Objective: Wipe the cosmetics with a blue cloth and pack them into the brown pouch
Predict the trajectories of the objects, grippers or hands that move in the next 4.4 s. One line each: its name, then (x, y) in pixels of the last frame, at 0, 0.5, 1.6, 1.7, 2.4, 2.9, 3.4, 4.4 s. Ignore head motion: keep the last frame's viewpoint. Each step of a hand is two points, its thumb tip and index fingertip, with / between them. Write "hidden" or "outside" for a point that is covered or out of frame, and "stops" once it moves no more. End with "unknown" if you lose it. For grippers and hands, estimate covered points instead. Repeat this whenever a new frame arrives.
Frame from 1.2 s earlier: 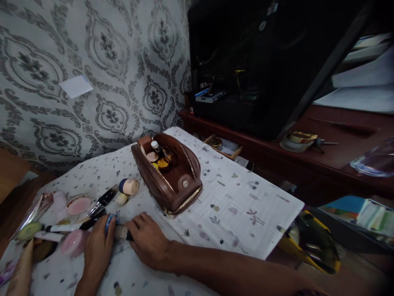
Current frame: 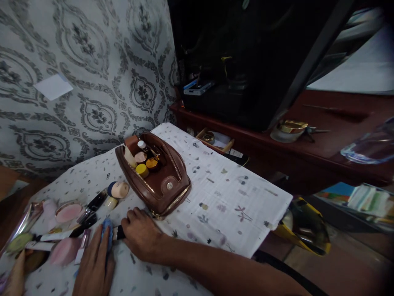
blue cloth: (108, 232) (118, 236) (94, 256) (94, 256) (94, 256) (94, 256) (94, 256) (111, 229)
dark bottle with silver cap: (94, 206) (94, 206) (94, 206) (95, 202) (90, 209) (98, 224) (110, 215) (116, 221)
left hand: (109, 253)/(108, 229) (112, 259)/(121, 233) (90, 212)/(87, 209) (91, 211)/(90, 208) (85, 210)/(82, 210) unknown
right hand: (122, 239)/(126, 226) (127, 242)/(123, 225) (120, 240)/(123, 228) (119, 242)/(124, 228) (111, 242)/(122, 226) (114, 233)/(116, 211) (117, 227)/(117, 213) (109, 228)/(110, 220)

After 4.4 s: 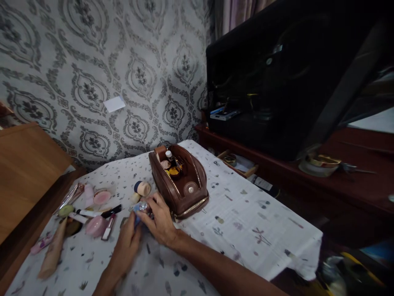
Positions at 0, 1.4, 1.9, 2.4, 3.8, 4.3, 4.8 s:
blue cloth: (137, 215) hidden hidden (146, 180) (150, 168) (150, 170) (149, 172)
dark bottle with silver cap: (144, 208) (140, 216) (152, 201) (179, 155) hidden hidden hidden
right hand: (139, 211)/(140, 206) (125, 225)/(131, 206) (145, 206)/(143, 194) (187, 154)/(184, 147) (160, 169)/(156, 164) (161, 170)/(156, 163) (169, 169)/(163, 168)

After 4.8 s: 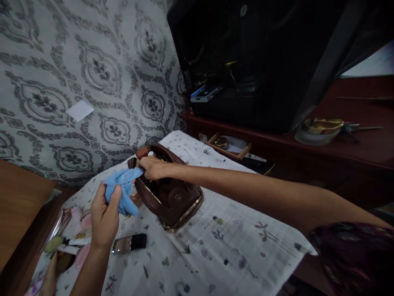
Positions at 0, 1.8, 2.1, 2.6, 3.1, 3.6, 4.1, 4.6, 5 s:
blue cloth: (123, 189) (125, 173) (126, 171) (146, 172) (126, 168) (123, 170) (125, 185) (127, 191) (129, 197)
left hand: (120, 185)/(120, 182) (151, 179)/(154, 177) (157, 182)/(157, 178) (152, 163)/(150, 160) (131, 160)/(126, 168) (123, 162)/(122, 167) (125, 175)/(124, 181) (130, 181)/(129, 187) (131, 187)/(128, 197)
right hand: (150, 177)/(143, 177) (156, 152)/(157, 149) (158, 150)/(158, 148) (152, 150)/(154, 149) (143, 167)/(138, 166) (144, 171)/(142, 169) (142, 171)/(139, 170) (146, 170)/(141, 168) (143, 168)/(143, 165)

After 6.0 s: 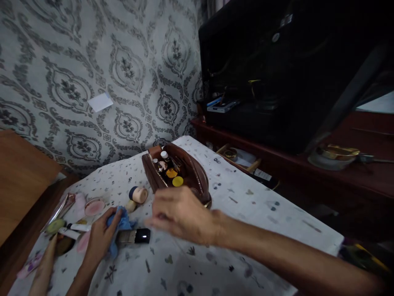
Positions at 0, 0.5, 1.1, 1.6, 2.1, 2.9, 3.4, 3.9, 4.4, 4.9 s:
blue cloth: (121, 224) (125, 226) (125, 228) (124, 228) (124, 228) (108, 231) (91, 235) (91, 231) stops
foundation bottle with black cap: (134, 237) (134, 237) (134, 237) (134, 237) (134, 237) (121, 240) (125, 238) (126, 237) (126, 238) (135, 239)
left hand: (123, 211)/(122, 215) (123, 218)/(124, 223) (122, 219)/(123, 225) (122, 220)/(124, 225) (122, 219)/(124, 224) (101, 222)/(105, 223) (95, 233)/(93, 228) (95, 227)/(91, 226) (91, 227)/(88, 232) (91, 228)/(90, 232)
right hand: (143, 219)/(158, 218) (146, 252)/(158, 250) (174, 180)/(173, 180) (174, 182)/(173, 182) (172, 180)/(171, 177) (121, 251)/(129, 233) (128, 246)/(133, 234) (126, 251)/(132, 235) (128, 250)/(132, 235) (145, 174)/(141, 176)

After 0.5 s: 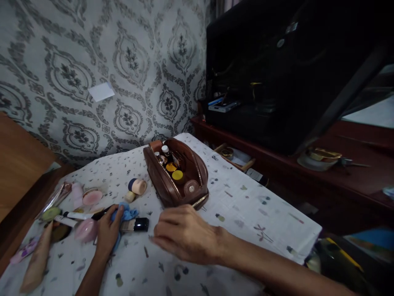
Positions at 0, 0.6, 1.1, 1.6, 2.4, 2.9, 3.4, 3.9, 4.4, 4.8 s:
blue cloth: (125, 215) (125, 216) (124, 216) (124, 216) (109, 218) (90, 222) stops
foundation bottle with black cap: (134, 225) (134, 225) (134, 225) (134, 225) (121, 227) (125, 226) (126, 225) (126, 225) (138, 224) (138, 224)
left hand: (124, 206)/(123, 212) (122, 208)/(123, 213) (123, 208)/(124, 213) (122, 208)/(124, 213) (102, 209)/(105, 211) (95, 220)/(92, 216) (95, 215)/(90, 214) (90, 214)/(87, 219) (91, 216)/(89, 220) (91, 217)/(89, 220)
right hand: (152, 234)/(161, 233) (175, 173)/(174, 173) (174, 175)/(172, 175) (173, 173)/(171, 170) (122, 237)/(129, 221) (128, 233)/(132, 222) (126, 237)/(131, 223) (128, 236)/(131, 223) (151, 162)/(147, 165) (159, 158)/(157, 154)

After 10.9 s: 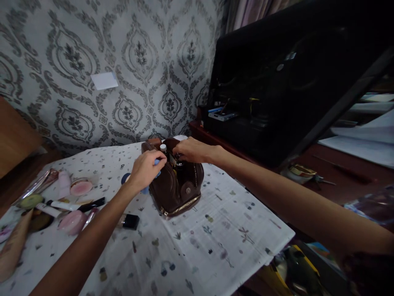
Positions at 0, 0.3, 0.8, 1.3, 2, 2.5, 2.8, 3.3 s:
blue cloth: (156, 167) (150, 169) (142, 172) (141, 173) (138, 175) (147, 174) hidden hidden
left hand: (164, 158)/(166, 159) (175, 167)/(170, 164) (171, 172)/(169, 170) (173, 177)/(170, 170) (173, 175)/(168, 170) (173, 164)/(169, 164) (174, 164)/(170, 165) (175, 163)/(170, 155)

